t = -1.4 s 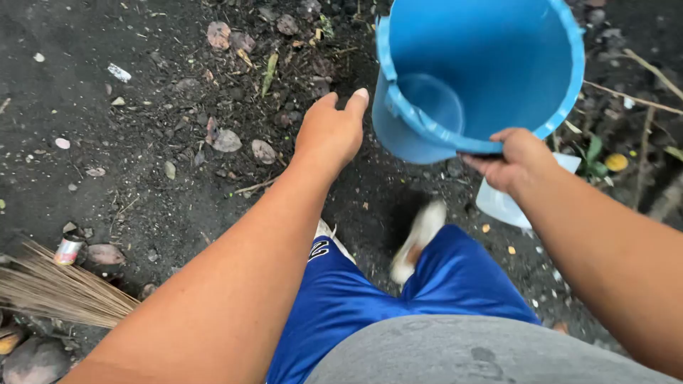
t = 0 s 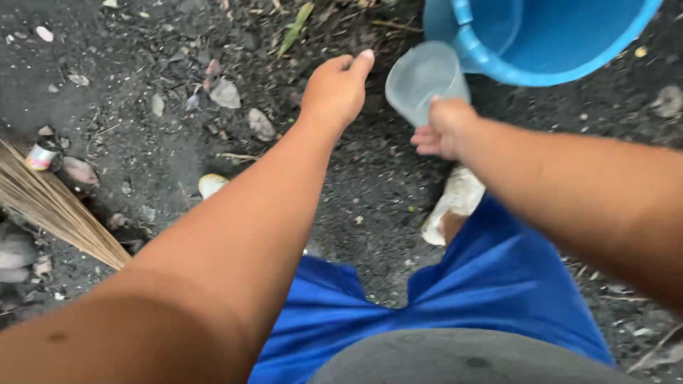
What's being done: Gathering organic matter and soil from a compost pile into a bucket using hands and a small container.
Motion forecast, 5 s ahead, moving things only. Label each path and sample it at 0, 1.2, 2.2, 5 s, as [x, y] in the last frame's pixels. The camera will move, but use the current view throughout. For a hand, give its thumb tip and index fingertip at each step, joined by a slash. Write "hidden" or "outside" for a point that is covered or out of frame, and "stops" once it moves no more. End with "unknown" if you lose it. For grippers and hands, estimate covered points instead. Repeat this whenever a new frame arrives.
small translucent plastic pitcher: [427, 83] [461, 128] [423, 106] hidden
left hand: [369, 53]/[358, 63] [336, 110]/[327, 126] [312, 100]/[282, 107] [286, 7]/[284, 20]
right hand: [434, 98]/[429, 114] [450, 134]/[459, 137] [399, 117]/[409, 121] unknown

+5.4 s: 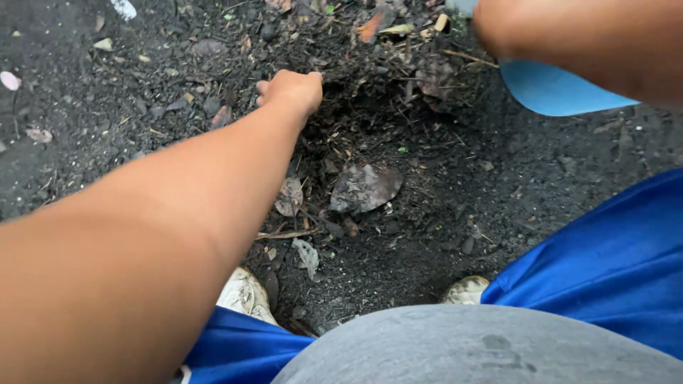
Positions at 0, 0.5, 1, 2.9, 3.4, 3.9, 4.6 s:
small translucent plastic pitcher: [461, 7] [464, 50] [518, 170] hidden hidden outside [506, 217]
left hand: [321, 75]/[289, 83] [327, 117]/[311, 135] [321, 104]/[288, 117] [371, 81]/[365, 99] [396, 83]/[383, 98] [381, 101]/[372, 116] outside/[634, 93]
right hand: [502, 57]/[501, 55] [450, 110]/[452, 110] [485, 154]/[505, 157] unknown

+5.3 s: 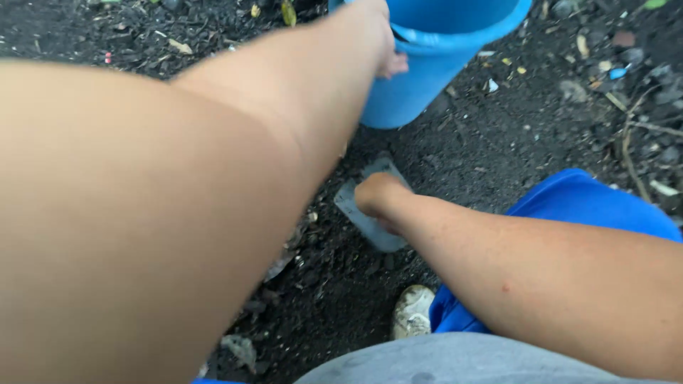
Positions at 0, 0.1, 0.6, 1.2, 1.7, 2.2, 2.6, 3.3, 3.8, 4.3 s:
blue plastic bucket: [438, 45] [416, 48] [331, 20] stops
small translucent plastic pitcher: [376, 208] [374, 186] [391, 228] [411, 201] [368, 232] [355, 235] [346, 240] [280, 207] outside outside
left hand: [407, 68]/[372, 83] [403, 58]/[368, 79] [322, 46]/[313, 82] [199, 284]/[156, 337] [197, 266]/[173, 291] [197, 262]/[175, 286] [208, 261]/[193, 277] [238, 153]/[190, 129] outside outside
right hand: [365, 199]/[363, 206] [362, 192]/[366, 197] [363, 255]/[362, 250] [376, 235]/[380, 233] [331, 256]/[341, 250] [348, 255]/[353, 249] [309, 247]/[323, 242] [264, 165]/[261, 179] outside outside

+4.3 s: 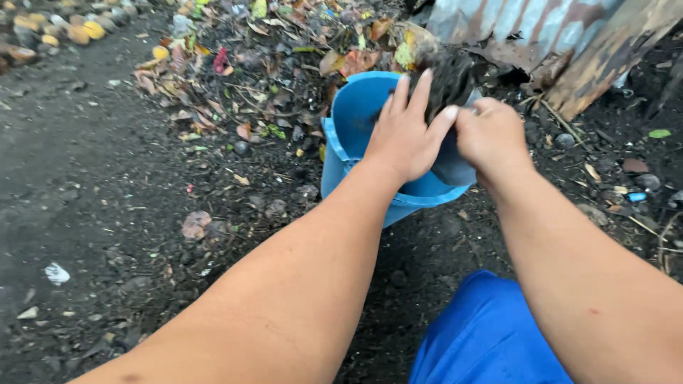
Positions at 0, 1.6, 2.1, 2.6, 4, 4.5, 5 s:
blue plastic bucket: [379, 144] [379, 144] [379, 144] [379, 144] [379, 144] [379, 144] [403, 167]
small translucent plastic pitcher: [454, 139] [414, 130] [433, 286] [428, 305] [339, 222] [453, 105] [480, 118]
left hand: [450, 112]/[423, 72] [344, 184]/[339, 172] [273, 316]/[258, 319] [267, 305]/[242, 321] [309, 187]/[278, 178] [397, 106]/[362, 102] [396, 167]/[395, 174]
right hand: [458, 115]/[452, 118] [406, 108]/[434, 131] [405, 270]/[410, 271] [392, 298]/[400, 297] [360, 195]/[371, 206] [495, 76]/[499, 92] [450, 153]/[465, 152]

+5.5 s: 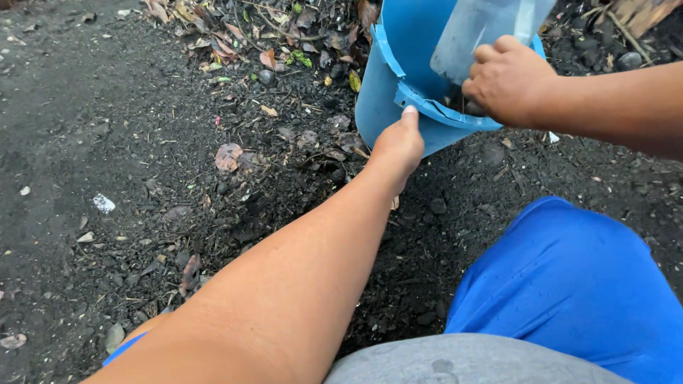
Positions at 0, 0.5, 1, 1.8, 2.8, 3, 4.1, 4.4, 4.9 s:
blue plastic bucket: [432, 75] [456, 57] [456, 57] [448, 53] [428, 81] stops
small translucent plastic pitcher: [491, 34] [612, 36] [647, 92] [542, 130] [450, 247] [440, 243] [359, 237] [338, 155] [453, 44]
thin brown twig: hidden hidden hidden hidden [291, 242] [291, 242] [271, 172] [277, 140] [289, 126]
left hand: [409, 107]/[416, 128] [398, 146]/[400, 173] [438, 134]/[429, 157] [383, 30]/[383, 44] [314, 262]/[289, 277] [305, 267]/[273, 291] [340, 165]/[344, 184] [270, 147]/[275, 156] [330, 194]/[325, 214]
right hand: [489, 99]/[490, 94] [582, 72]/[610, 80] [580, 93]/[589, 107] [524, 104]/[518, 113] [419, 257]/[426, 267] [404, 262]/[412, 263] [358, 196]/[359, 208] [358, 120]/[367, 129] [503, 5]/[515, 23]

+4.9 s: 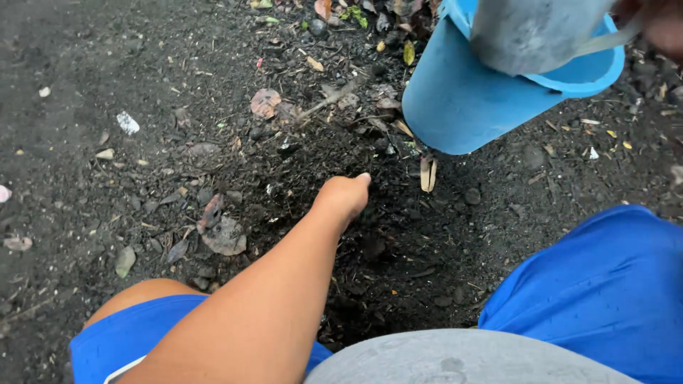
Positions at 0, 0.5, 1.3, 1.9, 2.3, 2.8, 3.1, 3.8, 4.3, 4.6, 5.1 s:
small translucent plastic pitcher: [539, 30] [561, 21] [599, 6] [451, 5] [463, 196] [407, 193] [372, 202] [353, 66] outside outside outside
left hand: [367, 172]/[355, 192] [429, 93]/[413, 118] [416, 119]/[399, 141] [350, 171]/[345, 186] [319, 188]/[305, 202] [286, 188]/[288, 206] [307, 177]/[315, 192] [294, 59]/[278, 60] outside/[295, 9] [303, 9]/[297, 35] [298, 71]/[306, 101]

